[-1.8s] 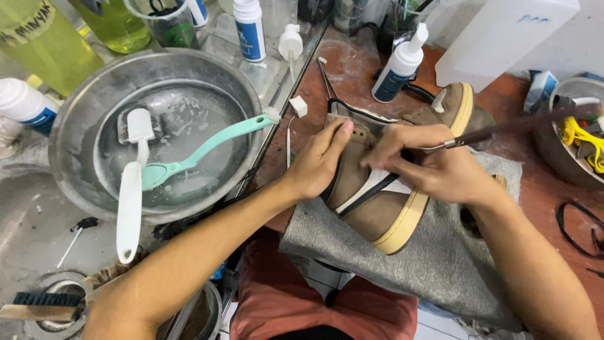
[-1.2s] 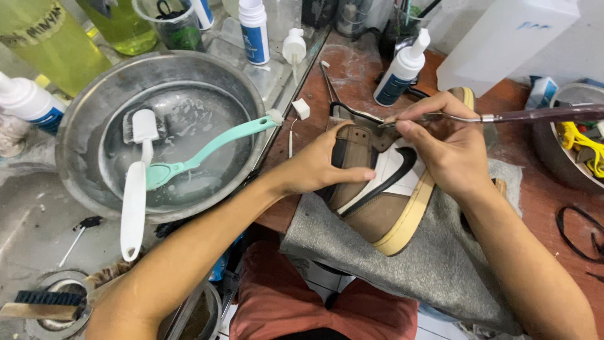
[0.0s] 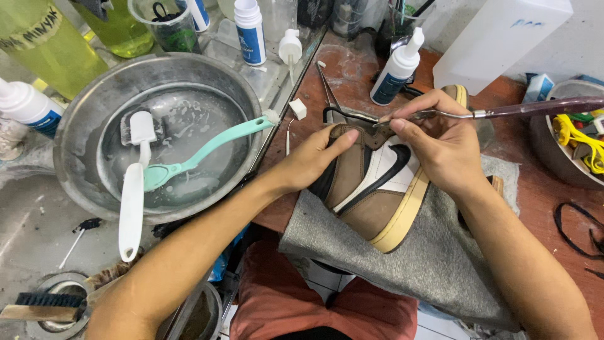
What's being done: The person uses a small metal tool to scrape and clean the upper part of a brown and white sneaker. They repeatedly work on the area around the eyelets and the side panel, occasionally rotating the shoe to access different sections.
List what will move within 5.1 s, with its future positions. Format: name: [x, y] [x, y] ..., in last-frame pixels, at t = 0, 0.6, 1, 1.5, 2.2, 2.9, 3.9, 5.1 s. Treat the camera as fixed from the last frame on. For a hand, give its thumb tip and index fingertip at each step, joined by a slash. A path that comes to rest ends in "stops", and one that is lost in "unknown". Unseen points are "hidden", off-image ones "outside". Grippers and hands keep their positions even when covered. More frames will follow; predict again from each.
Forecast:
metal palette knife with dark wooden handle: [491, 113] [491, 115] [495, 123] [491, 129] [477, 139] [478, 142] [463, 132] [454, 127]
left hand: [355, 133]/[367, 133] [355, 132]/[365, 142] [362, 186]/[377, 135] [362, 149]/[381, 129] [350, 132]/[367, 132] [351, 127]/[371, 131] [333, 125]/[353, 123] [337, 125]/[354, 122]
right hand: [393, 122]/[401, 117] [394, 124]/[401, 119] [395, 126]/[402, 122] [391, 130]/[397, 127] [374, 138]/[377, 137] [377, 130]/[375, 129] [363, 126]/[360, 127] [353, 129]/[355, 122]

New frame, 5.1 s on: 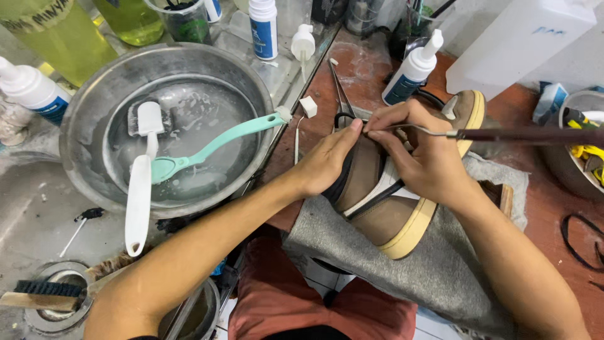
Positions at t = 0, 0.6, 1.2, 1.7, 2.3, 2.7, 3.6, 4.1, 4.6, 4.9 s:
metal palette knife with dark wooden handle: [478, 135] [479, 139] [482, 139] [482, 139] [482, 146] [487, 139] [486, 134] [511, 110] [512, 113] [516, 115]
left hand: [352, 126]/[368, 123] [360, 122]/[378, 123] [358, 120]/[378, 130] [360, 121]/[377, 131] [359, 123]/[374, 130] [359, 122]/[377, 126] [362, 125]/[376, 131] [386, 150]/[386, 142] [368, 126]/[384, 130] [377, 196]/[393, 141]
right hand: [370, 131]/[374, 124] [366, 135]/[367, 130] [369, 127]/[368, 124] [368, 135]/[371, 134] [372, 130]/[370, 130] [374, 132]/[376, 130] [373, 139]/[375, 137] [403, 111]/[415, 105] [400, 112]/[413, 108] [409, 114]/[424, 112]

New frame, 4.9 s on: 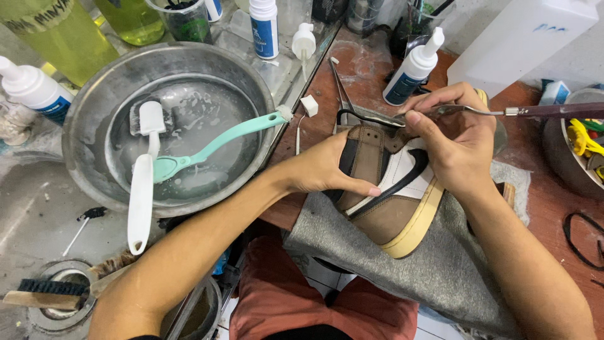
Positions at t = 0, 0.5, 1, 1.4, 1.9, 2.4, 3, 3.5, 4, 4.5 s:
metal palette knife with dark wooden handle: [517, 111] [530, 123] [540, 128] [528, 141] [517, 152] [522, 153] [521, 149] [518, 144] [515, 145] [521, 146]
left hand: [379, 194]/[394, 138] [371, 131]/[386, 142] [373, 206]/[391, 142] [374, 159]/[383, 142] [381, 141]/[399, 134] [384, 157]/[398, 144] [382, 184]/[396, 145] [389, 154]/[397, 142] [376, 127]/[387, 146] [400, 182]/[375, 97]
right hand: [410, 112]/[425, 110] [419, 111]/[436, 110] [428, 110]/[444, 110] [401, 130]/[420, 126] [405, 140]/[418, 137] [409, 140]/[422, 137] [410, 133]/[422, 130] [408, 130]/[421, 126] [404, 136]/[416, 130] [411, 131]/[423, 125]

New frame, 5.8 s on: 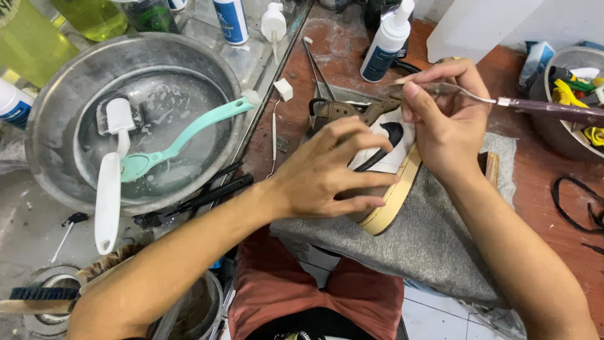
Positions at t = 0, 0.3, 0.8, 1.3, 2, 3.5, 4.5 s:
metal palette knife with dark wooden handle: [510, 103] [509, 105] [507, 108] [474, 140] [466, 132] [463, 143] [461, 155]
left hand: [382, 207]/[396, 180] [375, 210]/[381, 198] [361, 141]/[361, 96] [336, 113]/[342, 114] [335, 112]/[341, 109] stops
right hand: [409, 85]/[425, 83] [404, 88]/[420, 87] [403, 91]/[421, 90] [365, 122]/[374, 121] [363, 129]/[369, 131] [354, 142]/[361, 136] [358, 132]/[370, 134]

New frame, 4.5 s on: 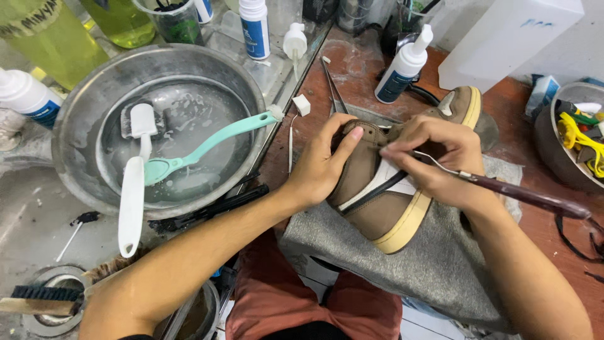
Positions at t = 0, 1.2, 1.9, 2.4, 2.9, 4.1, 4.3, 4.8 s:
metal palette knife with dark wooden handle: [481, 180] [474, 178] [472, 178] [464, 179] [452, 187] stops
left hand: [359, 129]/[364, 125] [350, 127]/[362, 129] [350, 127]/[362, 136] [350, 123]/[360, 133] stops
right hand: [380, 152]/[392, 155] [379, 143]/[397, 147] [380, 140]/[391, 142] [368, 145]/[379, 144] [363, 155]/[369, 156] [360, 157]/[366, 155] [353, 162]/[364, 166] [357, 162]/[369, 167]

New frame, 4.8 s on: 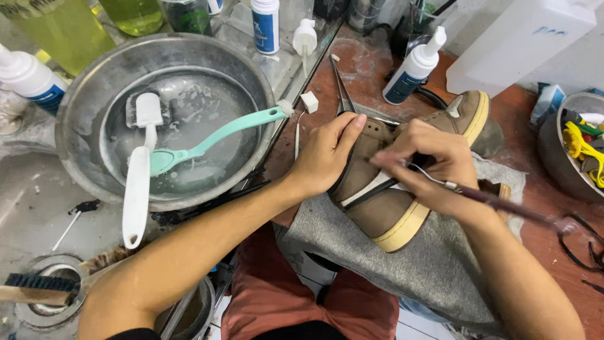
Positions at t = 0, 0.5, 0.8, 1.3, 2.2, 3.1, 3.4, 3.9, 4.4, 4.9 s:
metal palette knife with dark wooden handle: [466, 192] [462, 198] [463, 198] [467, 191] [476, 189] [478, 194] [489, 183] stops
right hand: [370, 160]/[382, 166] [374, 163]/[380, 170] [374, 160]/[380, 162] [377, 160]/[387, 162] [377, 168]/[390, 172] [378, 176]/[390, 179] [386, 174]/[401, 177] [390, 177]/[402, 178] stops

